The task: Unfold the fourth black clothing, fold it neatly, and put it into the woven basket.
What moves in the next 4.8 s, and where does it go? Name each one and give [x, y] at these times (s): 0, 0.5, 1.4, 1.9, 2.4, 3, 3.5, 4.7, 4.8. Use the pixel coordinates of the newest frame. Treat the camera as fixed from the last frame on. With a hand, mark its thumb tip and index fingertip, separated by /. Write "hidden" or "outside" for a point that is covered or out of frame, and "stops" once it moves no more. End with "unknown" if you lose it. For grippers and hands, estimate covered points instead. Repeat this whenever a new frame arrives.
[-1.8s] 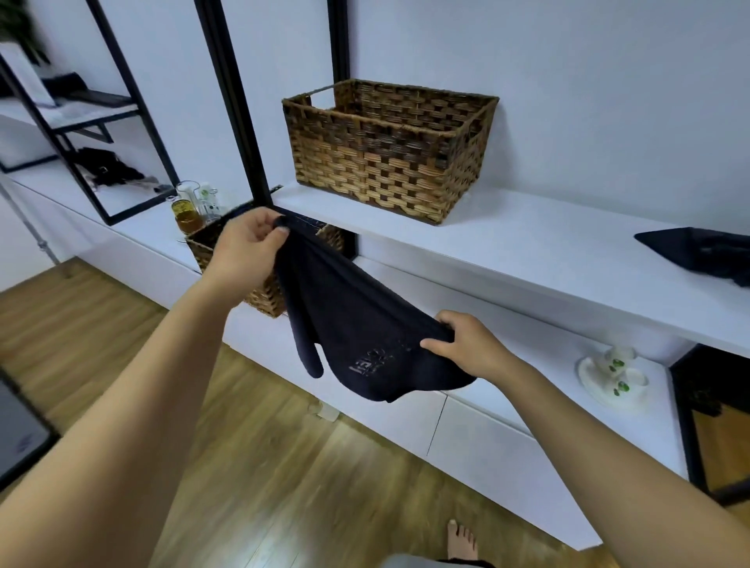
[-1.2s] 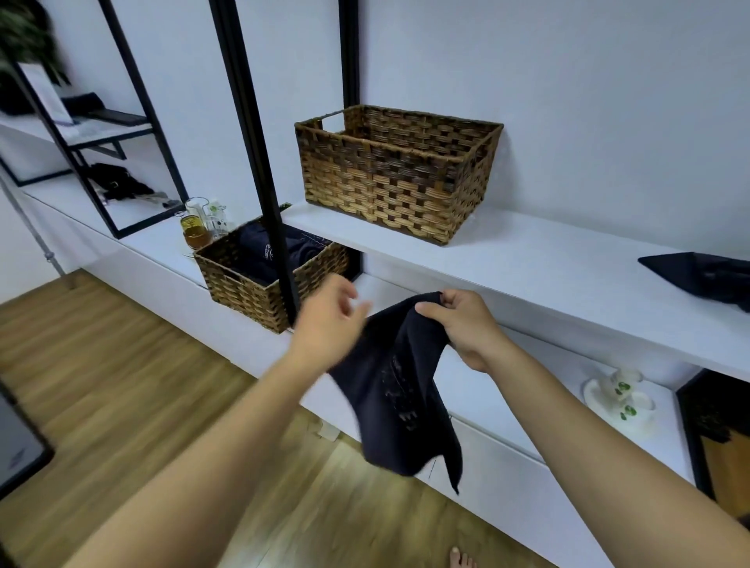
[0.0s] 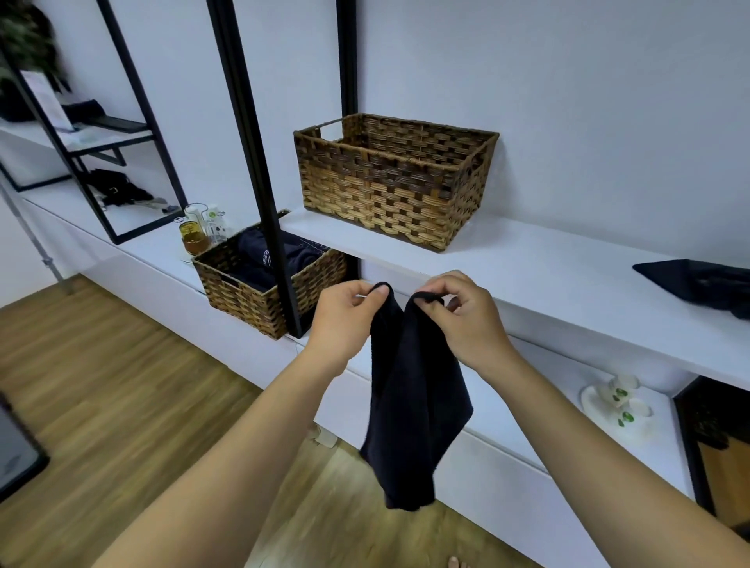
black cloth with white logo: [412, 398] [401, 382] [402, 388] [404, 388] [357, 350] [379, 311] [462, 249] [660, 150] [613, 209]
left hand: [383, 286]/[386, 305] [398, 301]/[410, 316] [394, 302]/[405, 312] [399, 307]/[404, 312] [296, 210]/[307, 209] [255, 223]/[262, 224] [335, 144]/[339, 142] [523, 140]/[529, 129] [496, 210]/[504, 201]
right hand: [417, 300]/[415, 297] [401, 313]/[428, 309] [407, 300]/[408, 302] [402, 300]/[418, 310] [419, 398]/[448, 399] [496, 261]/[509, 254] [645, 190]/[654, 199] outside outside

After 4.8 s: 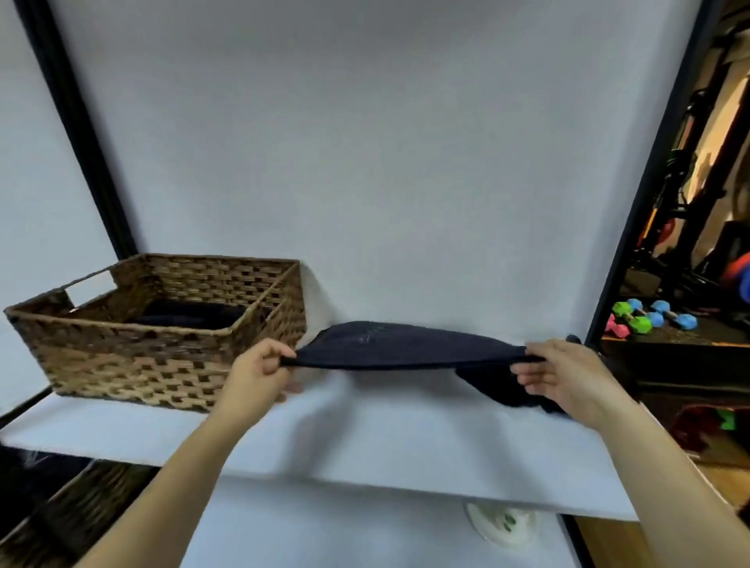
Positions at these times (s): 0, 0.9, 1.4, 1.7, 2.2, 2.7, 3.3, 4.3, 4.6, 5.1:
black cloth with white logo: [404, 348] [378, 368] [350, 373] [361, 382] [358, 392] [339, 335] [333, 332] [364, 298] [364, 310] [351, 413]
left hand: [287, 372]/[292, 361] [334, 399]/[343, 393] [330, 391]/[343, 377] [319, 372]/[325, 367] [319, 362]/[321, 362] [294, 266]/[296, 266] [266, 205]/[274, 207] [296, 196]/[305, 195] [294, 313]/[303, 308] [301, 501]/[317, 457]
right hand: [528, 347]/[526, 356] [352, 387]/[343, 380] [344, 389]/[337, 379] [404, 440]/[410, 430] [421, 446]/[392, 431] [396, 314]/[415, 331] [385, 229]/[405, 240] [418, 202]/[425, 212] [413, 328]/[407, 315] [390, 511]/[387, 461]

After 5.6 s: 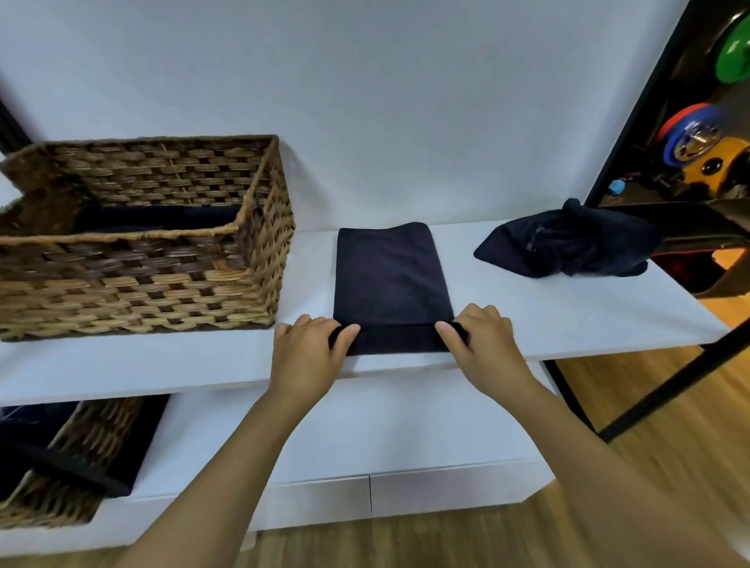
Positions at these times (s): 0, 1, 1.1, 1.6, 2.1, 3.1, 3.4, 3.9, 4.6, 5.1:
black cloth with white logo: [393, 290] [391, 289] [393, 288] [393, 298] [387, 290] [389, 300] [385, 290] [387, 297] [388, 301] [384, 307]
left hand: [353, 322]/[338, 348] [375, 352]/[380, 324] [367, 351]/[370, 321] [358, 311]/[355, 331] [393, 340]/[395, 334] [373, 300]/[363, 311] [385, 341]/[389, 331] [379, 338]/[377, 307] [383, 323]/[377, 320] [377, 335]/[371, 300]
right hand: [440, 323]/[460, 348] [425, 349]/[421, 327] [427, 349]/[427, 324] [440, 315]/[457, 343] [406, 328]/[404, 327] [421, 299]/[442, 321] [385, 321]/[381, 320] [422, 332]/[426, 303] [413, 326]/[408, 321] [411, 331]/[414, 295]

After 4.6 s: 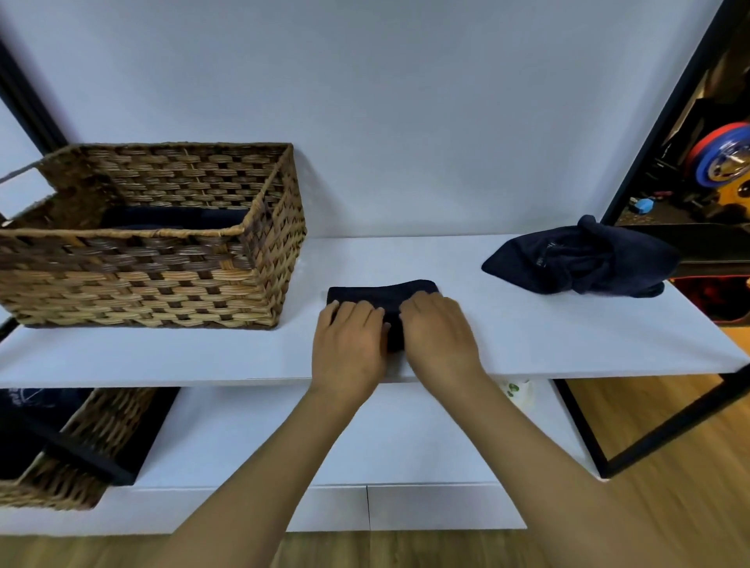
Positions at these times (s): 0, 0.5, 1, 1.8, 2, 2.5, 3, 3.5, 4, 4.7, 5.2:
black cloth with white logo: [389, 310] [385, 316] [392, 320] [399, 315] [390, 317] [351, 227] [157, 116] [159, 165] [226, 233] stops
left hand: [382, 331]/[377, 328] [376, 343]/[371, 308] [374, 287]/[359, 311] [404, 326]/[377, 314] [404, 321]/[371, 335] [346, 238]/[360, 234] [140, 160]/[139, 67] [169, 182]/[167, 168] [220, 241]/[232, 229] [205, 254]/[221, 227] [208, 255]/[223, 209]
right hand: [413, 336]/[408, 331] [411, 342]/[415, 305] [414, 286]/[428, 303] [414, 289]/[423, 296] [413, 302]/[429, 290] [345, 222]/[344, 208] [178, 151]/[181, 129] [194, 195]/[209, 171] [238, 246]/[261, 234] [252, 258]/[269, 231] [257, 254]/[254, 206]

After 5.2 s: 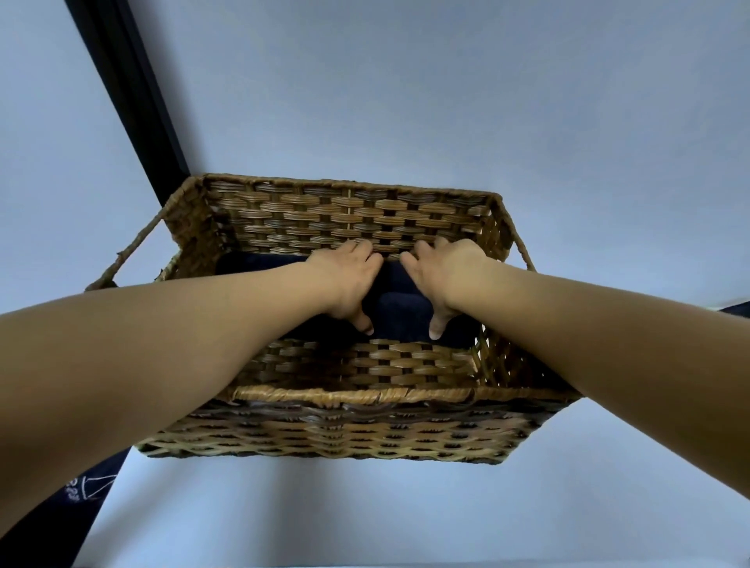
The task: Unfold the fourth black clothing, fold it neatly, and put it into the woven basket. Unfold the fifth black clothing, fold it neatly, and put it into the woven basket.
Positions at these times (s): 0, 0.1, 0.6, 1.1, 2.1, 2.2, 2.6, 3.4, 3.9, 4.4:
black cloth with white logo: [400, 314] [400, 316] [417, 322] stops
black cloth with white logo: [738, 309] [738, 309] [738, 309] [738, 309] outside outside [740, 368] [724, 416] outside [698, 416]
left hand: [368, 332]/[373, 264] [368, 333]/[374, 266] [410, 211]/[395, 162] [604, 200]/[597, 116] outside [728, 366]/[731, 366] [679, 332]/[671, 314] [691, 418]/[659, 372] [679, 333]/[692, 339] [700, 453]/[690, 406]
right hand: [436, 335]/[413, 263] [435, 337]/[411, 264] [423, 237]/[431, 164] [613, 231]/[636, 157] outside outside outside outside outside outside

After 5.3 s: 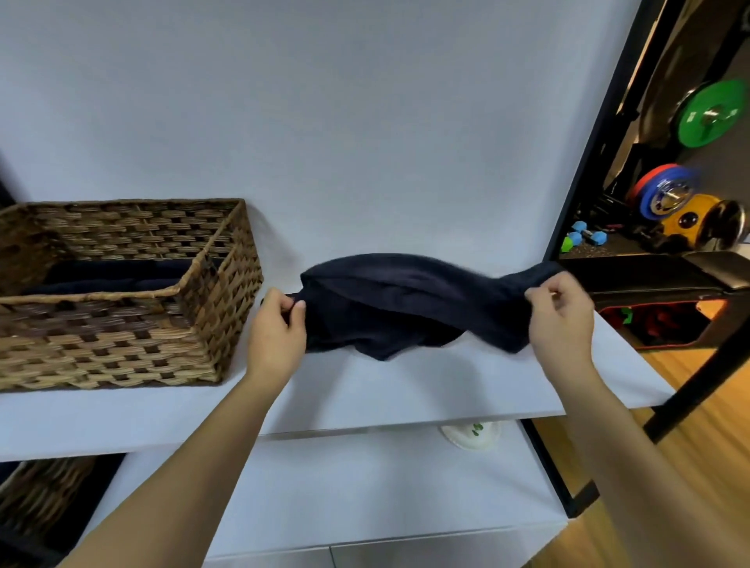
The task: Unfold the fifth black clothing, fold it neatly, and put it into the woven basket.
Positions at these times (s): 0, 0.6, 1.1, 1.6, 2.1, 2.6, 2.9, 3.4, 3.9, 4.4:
black cloth with white logo: [410, 305] [402, 351] [379, 368] [368, 374] [357, 383] [341, 403] [344, 411] [325, 421] outside outside
left hand: [304, 310]/[295, 323] [303, 337]/[318, 319] [332, 363]/[310, 363] [309, 369]/[300, 381] [322, 367]/[294, 358] [265, 346]/[269, 344] [277, 404]/[279, 402] [189, 407]/[209, 403] outside outside
right hand: [529, 299]/[531, 310] [479, 340]/[481, 348] [436, 351]/[440, 363] [411, 346]/[417, 346] [377, 357]/[412, 372] [417, 347]/[413, 341] [435, 367]/[429, 375] [424, 389]/[438, 382] outside outside

